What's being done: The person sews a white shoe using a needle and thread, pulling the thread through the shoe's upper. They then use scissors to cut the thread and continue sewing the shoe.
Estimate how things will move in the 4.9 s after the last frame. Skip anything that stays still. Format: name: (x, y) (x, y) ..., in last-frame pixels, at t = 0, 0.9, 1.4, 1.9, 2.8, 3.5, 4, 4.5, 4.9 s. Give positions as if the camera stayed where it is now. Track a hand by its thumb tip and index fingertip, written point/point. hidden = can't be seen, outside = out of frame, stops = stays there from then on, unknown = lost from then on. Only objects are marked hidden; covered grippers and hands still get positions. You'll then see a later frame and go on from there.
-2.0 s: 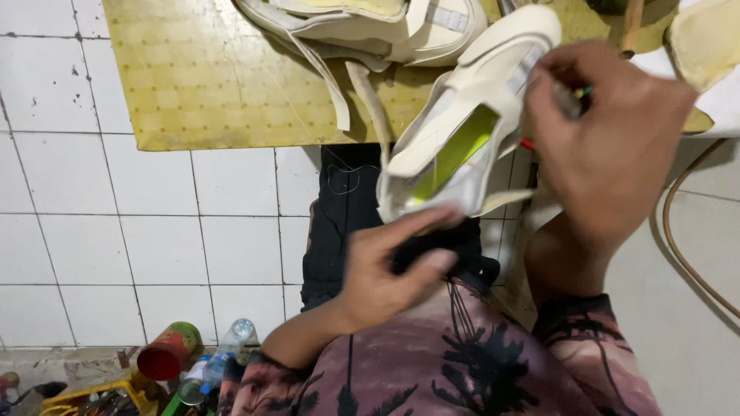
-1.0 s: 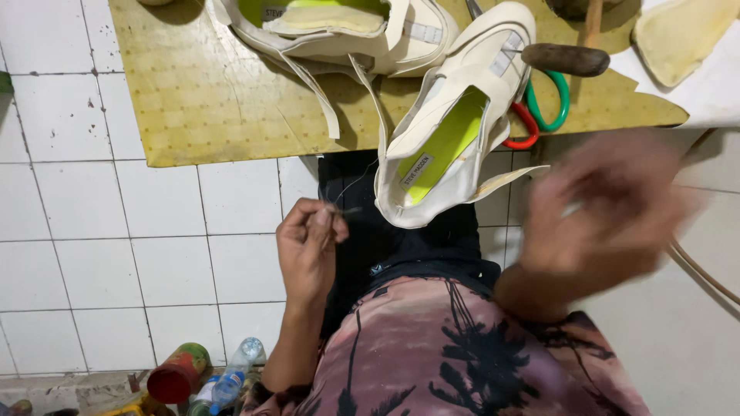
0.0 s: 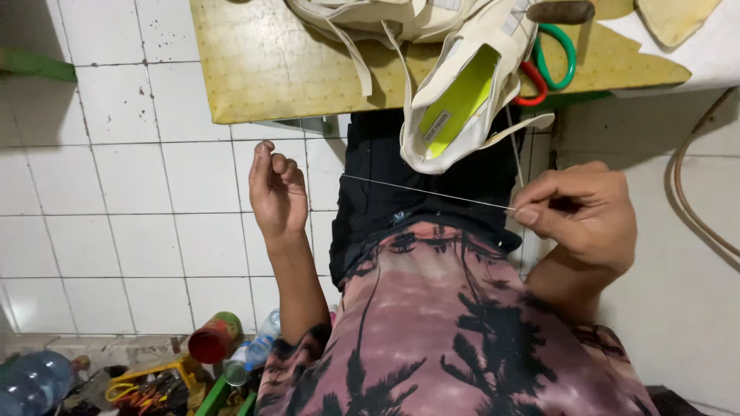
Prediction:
white sneaker with lime insole: (465, 81) (471, 100) (495, 55) (473, 51) (453, 55) (453, 55) (453, 55) (450, 74) (449, 84)
wooden-handled sewing awl: (560, 13) (491, 133) (500, 48) (500, 48) (500, 48) (500, 48) (500, 48) (509, 101) (529, 92)
thin white thread: (425, 192) hidden hidden (446, 121) (433, 130) (404, 124) (405, 126) (371, 117) (370, 122)
left hand: (263, 158)/(267, 154) (442, 163)/(409, 103) (472, 139)/(439, 43) (446, 111)/(416, 49) (385, 165)/(386, 169) (340, 147)/(346, 150) (323, 168)/(328, 184) (421, 144)/(425, 137) (464, 89)/(456, 96)
right hand: (517, 206)/(515, 221) (447, 130)/(445, 133) (475, 111)/(467, 114) (476, 178)/(456, 192) (473, 147)/(474, 158) (459, 138)/(441, 107) (481, 142)/(471, 153) (481, 76)/(474, 63) (492, 71)/(493, 64)

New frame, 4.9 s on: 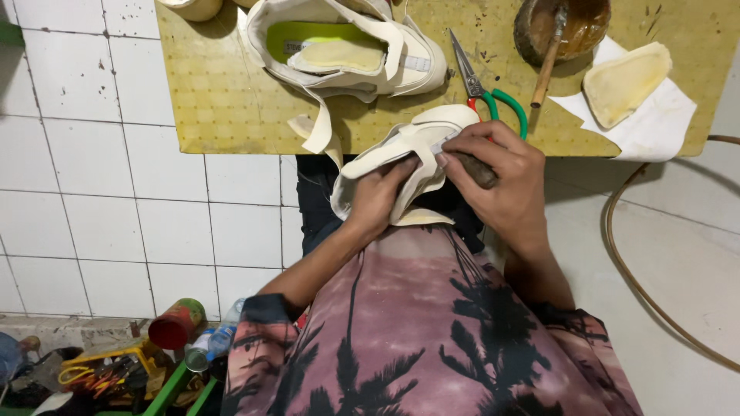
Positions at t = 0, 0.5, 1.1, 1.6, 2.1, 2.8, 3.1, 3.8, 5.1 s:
white sneaker with lime insole: (405, 156) (419, 142) (393, 138) (385, 141) (382, 136) (390, 136) (387, 136) (385, 133) (392, 136)
wooden-handled sewing awl: (475, 169) (486, 160) hidden hidden hidden hidden hidden hidden (463, 139)
thin white thread: (331, 183) (329, 186) (318, 185) (316, 192) (311, 185) (439, 123) (315, 178) (511, 172) (317, 185)
left hand: (420, 158)/(415, 154) (452, 130)/(440, 138) (412, 144)/(415, 148) (403, 174)/(396, 173) (400, 173)/(393, 171) (401, 155)/(397, 156) (398, 153)/(402, 167) (394, 150)/(399, 156) (429, 144)/(426, 135)
right hand: (440, 159)/(442, 153) (468, 150)/(465, 138) (443, 134)/(439, 127) (430, 127)/(427, 133) (426, 122)/(424, 128) (447, 126)/(443, 132) (444, 134)/(441, 139) (562, 194)/(557, 189) (438, 130)/(432, 94)

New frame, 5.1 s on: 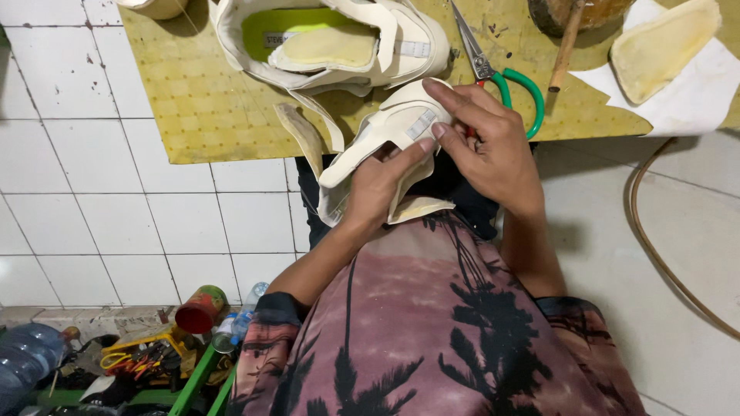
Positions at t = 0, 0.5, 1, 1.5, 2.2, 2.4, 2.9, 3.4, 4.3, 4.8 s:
wooden-handled sewing awl: (468, 134) (469, 132) (471, 130) (471, 128) hidden hidden hidden (487, 134) (456, 157) (454, 158)
thin white thread: (310, 199) (309, 187) stops
left hand: (429, 149)/(427, 133) (426, 139)/(426, 125) (419, 136)/(416, 117) (420, 133)/(414, 112) (414, 131)/(414, 112) (409, 128)/(411, 119) (413, 126)/(411, 109) stops
right hand: (439, 131)/(430, 91) (438, 124)/(430, 90) (440, 116)/(429, 85) (443, 114)/(429, 87) (427, 116)/(425, 109) (427, 114)/(425, 108) (433, 111)/(427, 109) (457, 112)/(462, 94) (435, 141)/(422, 127) (434, 140)/(420, 128)

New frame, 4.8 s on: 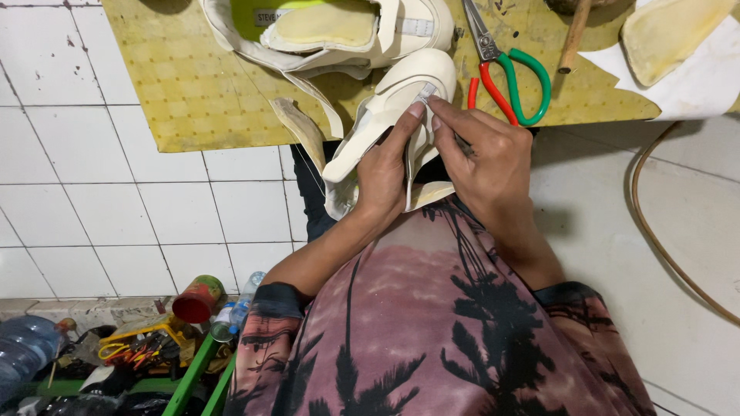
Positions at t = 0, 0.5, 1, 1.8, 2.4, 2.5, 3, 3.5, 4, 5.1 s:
white sneaker with lime insole: (388, 122) (393, 128) (397, 130) (399, 132) (393, 148) (393, 147) (393, 145) (407, 126) (404, 125) (411, 138)
wooden-handled sewing awl: (462, 142) (468, 149) (479, 151) (479, 152) (486, 153) (486, 152) (484, 147) (484, 130) (484, 124) (478, 133)
thin white thread: (309, 171) (309, 172) (311, 173) (311, 172) (284, 132) (283, 130) (285, 127) (316, 167) stops
left hand: (417, 110)/(415, 92) (430, 116)/(427, 97) (434, 118)/(436, 100) (434, 119)/(436, 102) (431, 147)/(449, 119) (430, 147)/(449, 119) (420, 144)/(450, 115) (430, 155)/(415, 122) (397, 181)/(396, 180) (392, 187)/(389, 180)
right hand: (441, 123)/(426, 110) (443, 130)/(430, 119) (455, 130)/(438, 121) (458, 133)/(440, 124) (471, 138)/(464, 137) (471, 139)/(466, 139) (469, 135)/(464, 140) (475, 121)/(468, 119) (473, 112)/(466, 116) (469, 127)/(462, 130)

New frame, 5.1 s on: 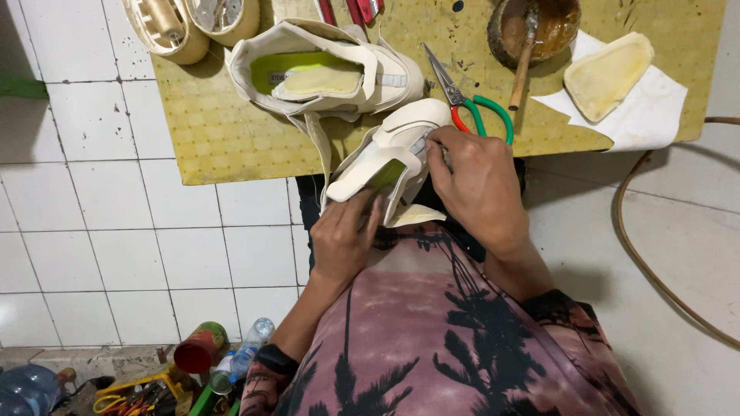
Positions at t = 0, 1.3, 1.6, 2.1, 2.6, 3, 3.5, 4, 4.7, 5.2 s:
white sneaker with lime insole: (391, 162) (376, 170) (387, 167) (381, 172) (383, 149) (383, 148) (390, 153) (396, 152) (401, 155) (402, 163)
wooden-handled sewing awl: (444, 155) (429, 170) hidden hidden hidden hidden hidden (467, 160) (466, 156) (465, 154)
thin white thread: (316, 191) (310, 198) (316, 201) (317, 201) (328, 196) (320, 190) (323, 187) stops
left hand: (378, 205)/(375, 199) (388, 185)/(398, 177) (403, 183)/(411, 179) (396, 192)/(408, 177) (409, 185)/(413, 181) (403, 153)/(413, 163) (407, 156)/(417, 160) (406, 166)/(399, 180) (404, 165)/(404, 175) (386, 179)/(383, 188)
right hand: (436, 150)/(431, 154) (417, 167)/(412, 170) (433, 159)/(436, 170) (428, 166)/(423, 171) (412, 130)/(417, 134) (417, 136)/(417, 142) (424, 138)/(422, 140) (440, 140)/(435, 139) (449, 147)/(442, 131) (461, 148)/(466, 145)

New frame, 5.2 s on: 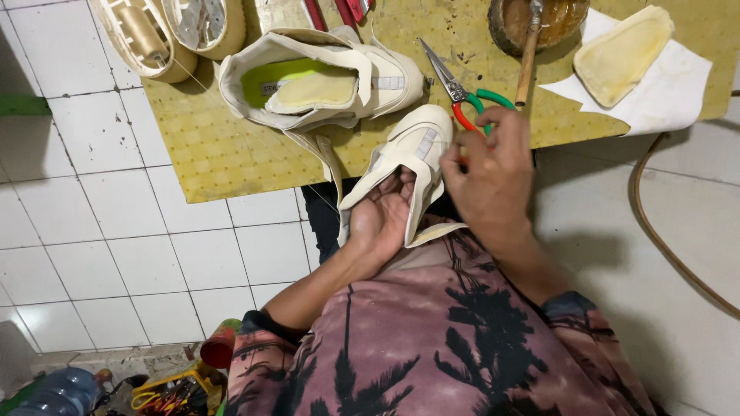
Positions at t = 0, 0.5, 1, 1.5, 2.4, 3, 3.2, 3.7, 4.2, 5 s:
white sneaker with lime insole: (401, 168) (400, 168) (395, 178) (392, 173) (399, 157) (394, 156) (394, 158) (397, 159) (391, 167) (380, 173)
wooden-handled sewing awl: (465, 159) (615, 185) (467, 134) (469, 141) hidden hidden hidden hidden hidden (457, 158)
thin white thread: (326, 201) (557, 161) (321, 201) hidden hidden hidden hidden hidden hidden hidden
left hand: (386, 184)/(384, 195) (379, 177)/(378, 198) (359, 225)/(349, 236) (365, 195)/(373, 193) (402, 160)/(406, 166) (407, 161)/(409, 161) (407, 160)/(408, 158) (412, 163)/(411, 163) (398, 181)/(400, 184) (410, 185)/(400, 179)
right hand: (460, 153)/(465, 150) (606, 185)/(605, 158) (438, 127)/(439, 107) (437, 129)/(430, 124) (446, 143)/(446, 148) (445, 143)/(447, 148) (445, 143)/(447, 148) (447, 145)/(448, 152) (439, 150)/(441, 153) (419, 146)/(428, 145)

